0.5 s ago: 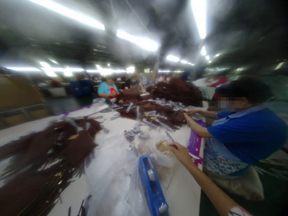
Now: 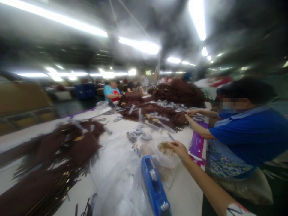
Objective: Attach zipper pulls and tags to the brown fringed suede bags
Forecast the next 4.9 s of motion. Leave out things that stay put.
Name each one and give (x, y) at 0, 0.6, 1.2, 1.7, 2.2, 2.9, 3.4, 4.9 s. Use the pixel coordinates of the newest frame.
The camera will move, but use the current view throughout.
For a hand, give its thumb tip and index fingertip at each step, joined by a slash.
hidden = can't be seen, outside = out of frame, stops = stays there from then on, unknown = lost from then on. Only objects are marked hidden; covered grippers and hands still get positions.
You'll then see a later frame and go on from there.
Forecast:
brown paper hang tag: (166, 146) (128, 202) hidden hidden hidden hidden hidden hidden
right hand: (170, 144)/(170, 146) (137, 193)/(142, 192) outside outside unknown

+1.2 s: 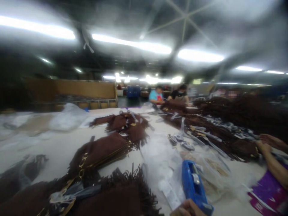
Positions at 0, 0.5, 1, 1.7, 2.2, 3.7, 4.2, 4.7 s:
plastic-wrapped zipper pull: outside outside outside (163, 195) (155, 182) (127, 178) (128, 176) (129, 179)
right hand: (181, 206)/(181, 211) outside outside outside (151, 203)/(150, 205) (152, 213)/outside (141, 205)/(143, 210) (149, 213)/outside

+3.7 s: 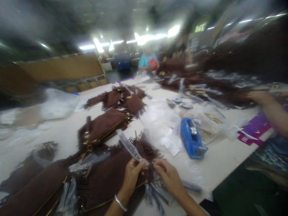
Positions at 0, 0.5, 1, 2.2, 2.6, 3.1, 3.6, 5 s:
plastic-wrapped zipper pull: (130, 146) (131, 144) (132, 146) (147, 148) (145, 148) (134, 148) (134, 148) (144, 147)
left hand: (145, 162)/(145, 163) (143, 161)/(145, 162) (143, 160)/(144, 162) (146, 174)/(150, 160) (149, 167)/(149, 167) (143, 161)/(142, 165) (142, 161)/(142, 164) (145, 173)/(148, 175)
right hand: (156, 165)/(155, 168) (146, 162)/(148, 164) (153, 166)/(152, 169) (151, 169)/(149, 173) (148, 169)/(146, 173) (153, 168)/(153, 173) (151, 167)/(151, 172) (151, 172)/(150, 177)

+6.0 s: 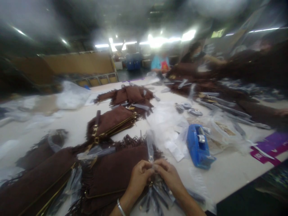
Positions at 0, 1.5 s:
left hand: (154, 170)/(153, 169) (155, 184)/(161, 173)
right hand: (155, 166)/(153, 167) (159, 179)/(154, 177)

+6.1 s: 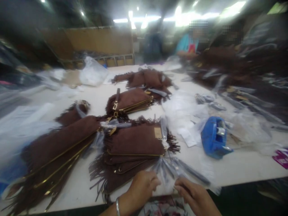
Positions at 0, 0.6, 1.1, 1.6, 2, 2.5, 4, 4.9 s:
left hand: (159, 183)/(159, 190) (154, 157)/(155, 151) (152, 149)/(155, 151) (155, 156)/(155, 149) (150, 148)/(151, 149) (154, 148)/(154, 149) (150, 148)/(158, 148) (149, 148)/(153, 147)
right hand: (177, 188)/(177, 193) (161, 167)/(160, 169) (155, 158)/(154, 162) (131, 165)/(133, 166) (162, 162)/(158, 162) (163, 154)/(160, 155) (164, 145)/(161, 147) (161, 148)/(157, 150)

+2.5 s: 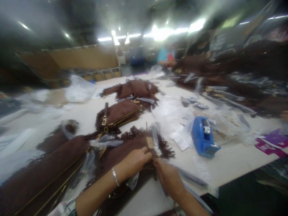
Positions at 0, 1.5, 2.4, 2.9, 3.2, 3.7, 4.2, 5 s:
right hand: (157, 165)/(155, 166) (157, 155)/(155, 157) (155, 159)/(151, 161) (153, 161)/(150, 161) (152, 160)/(149, 160) (152, 159)/(150, 161) (153, 158)/(152, 161) (155, 161)/(153, 163)

